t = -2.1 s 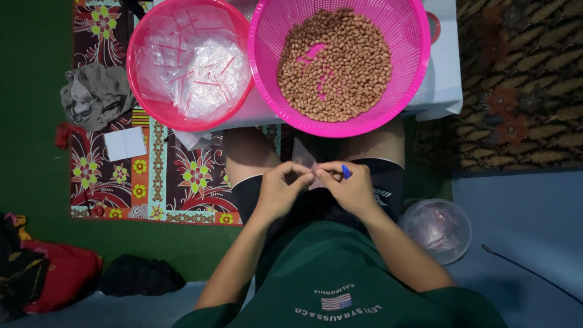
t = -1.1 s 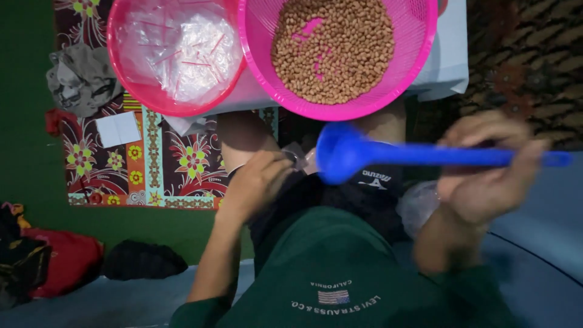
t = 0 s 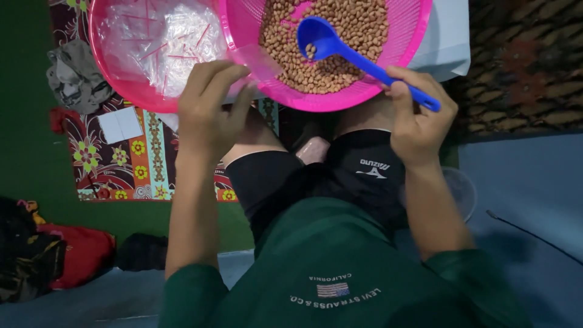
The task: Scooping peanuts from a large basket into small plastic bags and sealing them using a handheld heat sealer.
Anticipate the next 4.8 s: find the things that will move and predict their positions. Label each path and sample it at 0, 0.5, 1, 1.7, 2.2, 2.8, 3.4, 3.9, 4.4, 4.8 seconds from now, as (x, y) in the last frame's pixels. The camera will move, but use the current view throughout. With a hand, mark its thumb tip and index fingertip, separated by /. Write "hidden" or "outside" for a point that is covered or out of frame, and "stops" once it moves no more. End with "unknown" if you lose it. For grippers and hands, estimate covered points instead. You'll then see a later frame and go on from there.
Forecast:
blue plastic ladle: (360, 61) (325, 69) (447, 167) (369, 150) (359, 148) (351, 143) (402, 142) (404, 143) (404, 141) (405, 138)
small clear zip bag: (255, 69) (280, 62) (273, 66) (322, 139) (315, 148) (314, 150) (303, 135) hidden hidden hidden
left hand: (251, 83)/(248, 71) (285, 70)/(267, 56) (285, 77)/(277, 69) (317, 152)/(316, 146) (314, 151)/(313, 150) (312, 152)/(310, 151) (289, 138)/(291, 130) outside (213, 69)/(208, 52) (189, 42)/(181, 38)
right hand: (394, 82)/(386, 73) (364, 118)/(366, 104) (537, 259)/(503, 216) (334, 146)/(335, 144) (324, 145)/(324, 147) (322, 150)/(322, 149) (359, 124)/(371, 124) (370, 127)/(376, 125) (363, 124)/(374, 124) (363, 123)/(376, 122)

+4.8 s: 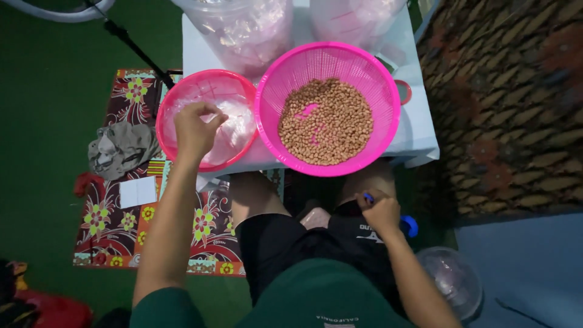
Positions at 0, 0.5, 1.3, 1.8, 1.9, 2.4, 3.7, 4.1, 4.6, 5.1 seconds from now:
blue plastic ladle: (390, 212) (336, 219) (345, 216) (339, 231) (339, 232) (349, 225) (335, 132) (332, 135) (343, 125) (332, 134)
small clear zip bag: (223, 120) (308, 218) (312, 204) (301, 206) (302, 208) (306, 218) (284, 208) (281, 198) (276, 139) (275, 131)
left hand: (224, 121)/(219, 117) (295, 227)/(295, 221) (306, 217)/(307, 209) (311, 225)/(308, 220) (311, 225)/(307, 220) (299, 218)/(300, 221) (278, 218)/(276, 211) (276, 208)/(273, 201) (275, 149)/(272, 144) (275, 138)/(273, 133)
right hand: (354, 196)/(365, 197) (315, 242)/(320, 185) (320, 220)/(324, 212) (310, 218)/(310, 213) (309, 217)/(309, 213) (315, 219)/(317, 220) (347, 150)/(346, 139) (352, 150)/(349, 139) (362, 144)/(362, 134) (345, 151)/(345, 140)

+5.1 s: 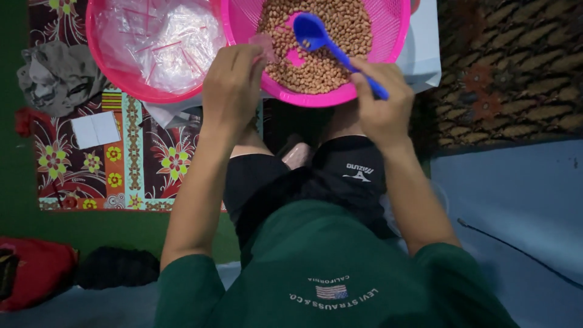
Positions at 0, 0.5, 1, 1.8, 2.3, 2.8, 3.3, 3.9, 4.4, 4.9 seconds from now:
blue plastic ladle: (337, 53) (327, 69) (344, 65) (402, 133) (359, 186) (369, 168) (368, 169) (364, 162) (383, 154) (380, 153)
small clear zip bag: (262, 49) (257, 44) (264, 45) (287, 77) (322, 178) (319, 163) (318, 162) (307, 159) (323, 179) hidden
left hand: (263, 59)/(260, 52) (255, 57)/(250, 48) (262, 58)/(259, 53) (285, 92)/(276, 84) (315, 190)/(319, 178) (309, 171)/(310, 162) (305, 170)/(305, 161) (300, 170)/(303, 158) (303, 179)/(304, 170) outside
right hand: (353, 77)/(354, 62) (349, 85)/(345, 73) (377, 78)/(373, 67) (471, 208)/(453, 177) (329, 183)/(328, 174) (330, 172)/(332, 163) (334, 171)/(337, 164) (329, 168)/(327, 149) (345, 140)/(353, 139) (343, 138)/(352, 139)

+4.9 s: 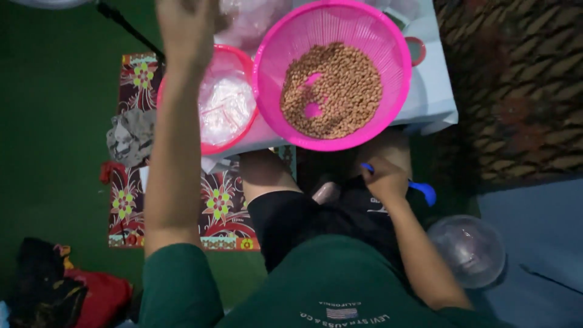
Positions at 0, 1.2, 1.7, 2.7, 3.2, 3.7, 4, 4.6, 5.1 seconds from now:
blue plastic ladle: (399, 180) (390, 179) (346, 189) (376, 200) (355, 188) (345, 189) (355, 194) (348, 102) (316, 104)
small clear zip bag: hidden (224, 87) (274, 167) (321, 171) (321, 174) (318, 181) (314, 194) (255, 109) (255, 113)
left hand: (233, 2)/(225, 6) (223, 88)/(222, 88) (260, 167)/(260, 163) (312, 184)/(318, 169) (325, 197)/(322, 184) (314, 189)/(317, 187) (306, 202)/(308, 198) (240, 117)/(236, 113) (246, 121)/(240, 113)
right hand: (362, 168)/(370, 168) (352, 167)/(362, 167) (317, 204)/(325, 176) (345, 195)/(353, 195) (321, 192)/(326, 187) (328, 188)/(330, 189) (322, 197)/(325, 196) (378, 115)/(371, 102) (334, 117)/(331, 106)

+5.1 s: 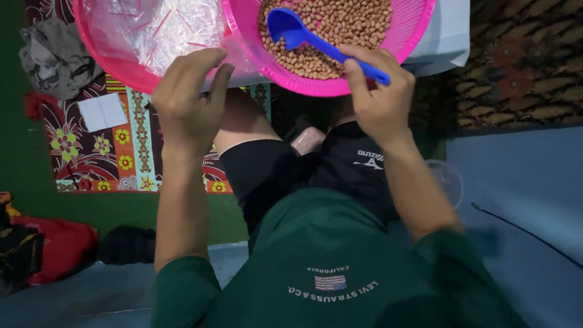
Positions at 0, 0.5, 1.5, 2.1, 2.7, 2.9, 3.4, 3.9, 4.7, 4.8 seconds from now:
blue plastic ladle: (323, 46) (354, 38) (325, 65) (429, 153) (371, 160) (359, 160) (361, 157) (372, 149) (396, 164) (397, 163)
small clear zip bag: (241, 55) (264, 54) (267, 52) (280, 59) (321, 154) (316, 154) (313, 147) (308, 152) hidden hidden
left hand: (228, 66)/(221, 55) (249, 63)/(247, 54) (263, 55)/(235, 20) (272, 86)/(264, 85) (312, 160)/(314, 153) (312, 156)/(312, 153) (311, 158)/(311, 153) (294, 164)/(297, 157) outside outside
right hand: (346, 64)/(344, 49) (380, 60)/(380, 44) (355, 107)/(356, 90) (495, 206)/(466, 178) (330, 157)/(330, 153) (325, 154)/(327, 151) (319, 152)/(320, 154) (321, 160)/(320, 134) (350, 162)/(350, 147) (352, 162)/(352, 147)

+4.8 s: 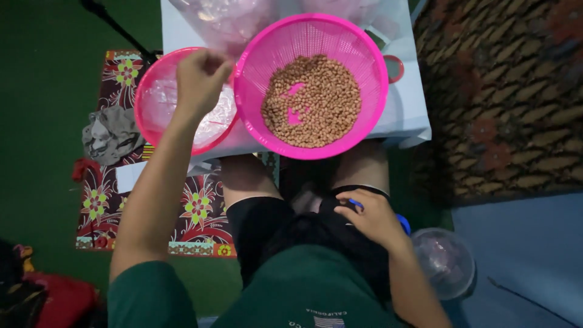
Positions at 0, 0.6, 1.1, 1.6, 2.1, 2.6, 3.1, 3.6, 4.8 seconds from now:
blue plastic ladle: (379, 215) (367, 213) (332, 201) (329, 203) (351, 202) (351, 200) (350, 208) (336, 204) (342, 210)
small clear zip bag: hidden (215, 108) (246, 140) (300, 177) (308, 202) (311, 208) (311, 194) (305, 182) (302, 185)
left hand: (226, 67)/(223, 58) (212, 108)/(212, 107) (256, 137)/(245, 141) (274, 175)/(258, 167) (306, 206)/(307, 201) (311, 214)/(314, 208) (305, 202)/(305, 197) (311, 205)/(304, 201) (311, 207)/(308, 200)
right hand: (339, 212)/(339, 199) (328, 213)/(325, 202) (299, 211)/(302, 182) (318, 180)/(318, 181) (314, 200)/(314, 196) (312, 207)/(313, 207) (309, 195)/(315, 195) (304, 204)/(312, 199) (315, 203)/(316, 200)

